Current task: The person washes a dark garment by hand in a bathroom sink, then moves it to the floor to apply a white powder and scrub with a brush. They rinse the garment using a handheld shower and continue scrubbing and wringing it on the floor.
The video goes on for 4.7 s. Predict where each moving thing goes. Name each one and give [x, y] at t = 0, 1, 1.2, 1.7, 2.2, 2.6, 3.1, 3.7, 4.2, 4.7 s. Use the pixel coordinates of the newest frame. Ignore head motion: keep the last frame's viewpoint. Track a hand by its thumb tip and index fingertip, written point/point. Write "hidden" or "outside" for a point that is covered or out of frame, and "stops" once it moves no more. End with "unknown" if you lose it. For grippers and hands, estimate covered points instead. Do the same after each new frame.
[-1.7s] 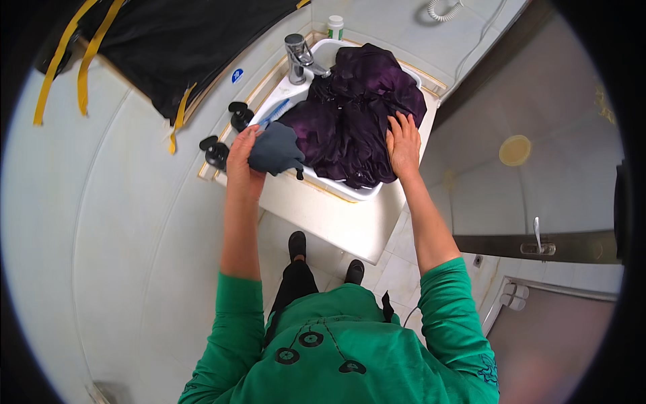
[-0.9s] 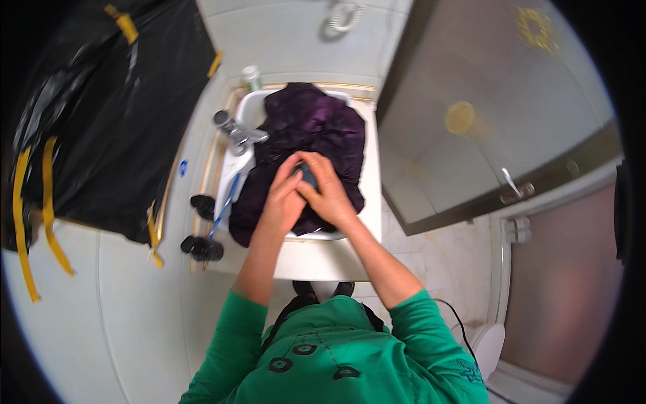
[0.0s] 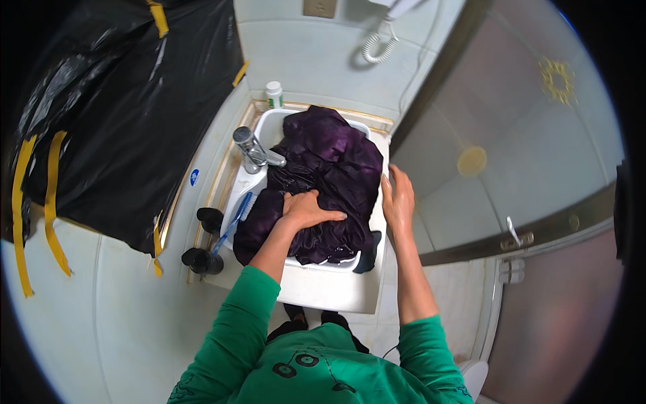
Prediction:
dark purple garment: [321, 182] [310, 190] [309, 188] [316, 193] [322, 190] [316, 195] stops
left hand: [342, 220]/[311, 190] [346, 226]/[319, 212] [345, 224]/[318, 208] [316, 200]/[306, 196] [317, 187]/[290, 177] [327, 198]/[300, 199] [342, 209]/[309, 207] [341, 215]/[313, 214] [334, 210]/[304, 199] [302, 199]/[290, 185]
right hand: [380, 181]/[389, 171] [293, 153]/[297, 152] [291, 150]/[297, 148] [317, 156]/[326, 157] [339, 220]/[347, 211] [315, 155]/[322, 137] [325, 143]/[322, 145] [324, 147]/[325, 139] [336, 133]/[337, 129] [345, 177]/[343, 158]

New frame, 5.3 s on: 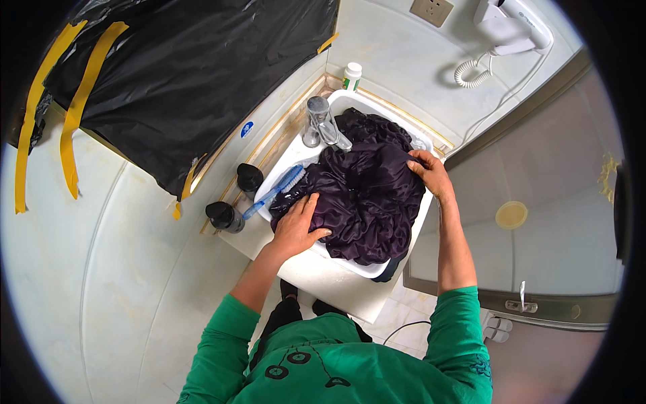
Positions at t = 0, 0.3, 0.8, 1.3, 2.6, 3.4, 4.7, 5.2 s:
dark purple garment: [361, 190] [364, 187] [363, 191] [361, 191] [376, 196] [389, 204] [370, 211] [359, 209]
blue scrub brush: [277, 191] [277, 191] [277, 191] [277, 191] [275, 172] stops
left hand: [328, 233]/[314, 194] [324, 232]/[318, 204] [325, 231]/[321, 203] [327, 228]/[324, 196] [374, 152]/[335, 160] [375, 156]/[377, 150] [354, 274]/[354, 261] [317, 231]/[315, 224]
right hand: [407, 164]/[408, 156] [409, 167]/[408, 160] [352, 162]/[353, 149] [332, 178]/[345, 153] [391, 279]/[397, 259] [371, 276]/[395, 250] [401, 175]/[423, 149] [395, 164]/[397, 161]

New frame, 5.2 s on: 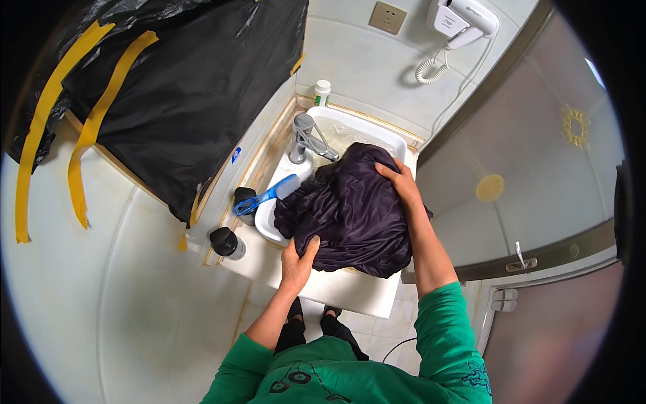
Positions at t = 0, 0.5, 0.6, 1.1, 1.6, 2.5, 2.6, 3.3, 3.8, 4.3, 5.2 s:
dark purple garment: [353, 212] [359, 214] [359, 217] [373, 211] [374, 212] [365, 217] stops
left hand: [320, 239]/[315, 234] [325, 225]/[291, 207] [329, 223]/[294, 206] [385, 218]/[365, 167] [377, 198]/[359, 194] [361, 208]/[345, 202] [363, 206]/[346, 203] [364, 208]/[345, 200] [362, 210]/[343, 201] [361, 211]/[342, 201] [359, 215]/[341, 208]
right hand: [377, 165]/[377, 162] [407, 195]/[402, 178] [402, 207]/[403, 191] [389, 229]/[399, 210] [389, 151]/[384, 153] [344, 201]/[340, 199] [341, 200]/[337, 198] [341, 201]/[337, 197] [346, 202]/[341, 198] [351, 201]/[345, 197] [323, 195]/[324, 192]

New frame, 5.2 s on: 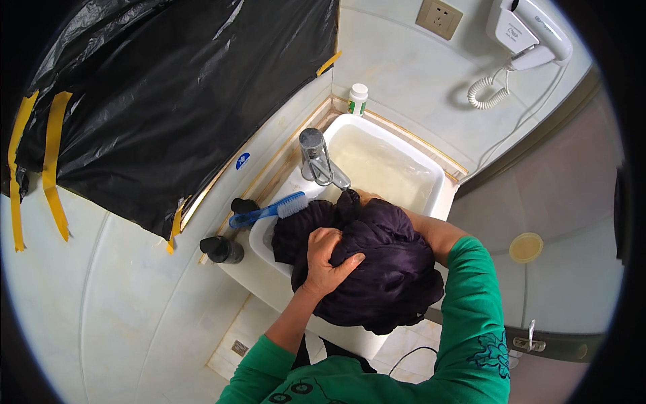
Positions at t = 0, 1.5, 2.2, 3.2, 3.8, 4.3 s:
dark purple garment: [371, 263] [370, 262] [371, 259] [385, 247] [378, 243] [386, 237]
left hand: [362, 257]/[344, 243] [363, 254]/[346, 240] [370, 237]/[349, 220] [373, 298]/[351, 233] [409, 267]/[412, 245] [442, 254]/[446, 235]
right hand: [341, 213]/[344, 209] [355, 206]/[357, 203] [404, 260]/[418, 212] [452, 205]/[454, 207] [436, 269]/[441, 253] [466, 214]/[465, 210]

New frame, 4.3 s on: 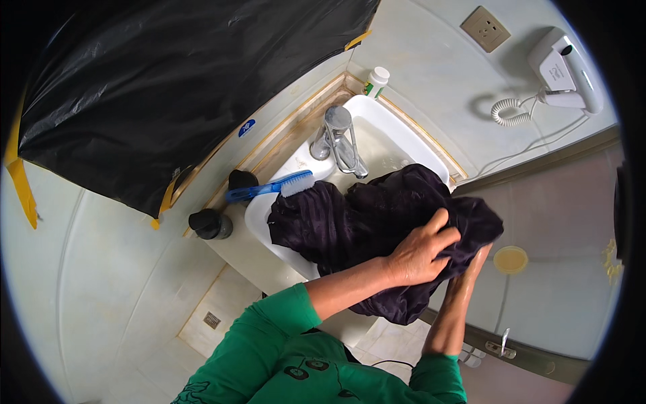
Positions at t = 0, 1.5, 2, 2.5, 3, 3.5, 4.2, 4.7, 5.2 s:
dark purple garment: [389, 230] [373, 212] [368, 214] [375, 221] [418, 263] [406, 283] [391, 364] stops
left hand: [445, 257]/[453, 240] [347, 251]/[329, 233] [347, 268]/[330, 261] [349, 257]/[336, 238] [301, 237]/[302, 218] [309, 232]/[307, 209] [298, 393]/[310, 395] outside [334, 374]/[346, 376]
right hand: [468, 220]/[467, 216] [389, 165]/[379, 155] [382, 154]/[378, 148] [341, 213]/[344, 194] [315, 266]/[329, 252] [314, 263]/[328, 252] outside outside [273, 384]/[277, 384]

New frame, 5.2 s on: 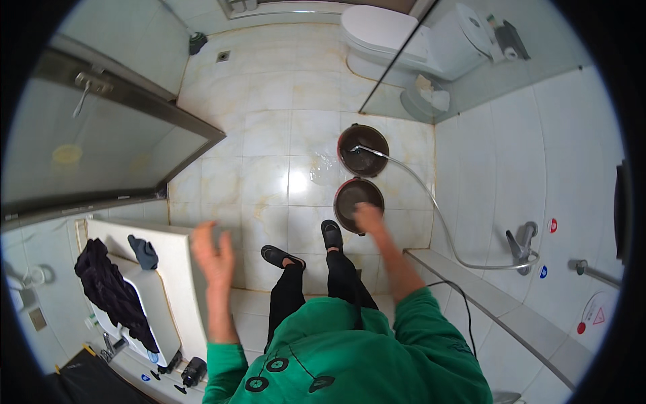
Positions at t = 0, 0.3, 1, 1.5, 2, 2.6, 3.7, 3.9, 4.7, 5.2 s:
dark purple garment: [109, 291] [106, 288] [100, 307] [109, 298] [105, 311] [108, 317] [104, 294] [105, 301] [97, 315] [108, 296]
left hand: [223, 238]/[212, 226] [129, 313]/[115, 322] [152, 318]/[141, 322] [146, 312]/[151, 314] [147, 314]/[145, 317] [144, 320]/[146, 329] [128, 291]/[130, 295] [126, 293]/[124, 298] [124, 302]/[123, 305] [131, 298]/[131, 301]
right hand: [356, 216]/[357, 209] [192, 277]/[181, 272] [143, 317]/[135, 317] [145, 307]/[146, 298] [124, 310]/[120, 314] [123, 300]/[119, 296] [134, 307]/[135, 302] [101, 306]/[98, 303] [117, 309]/[114, 303] [121, 300]/[123, 291]

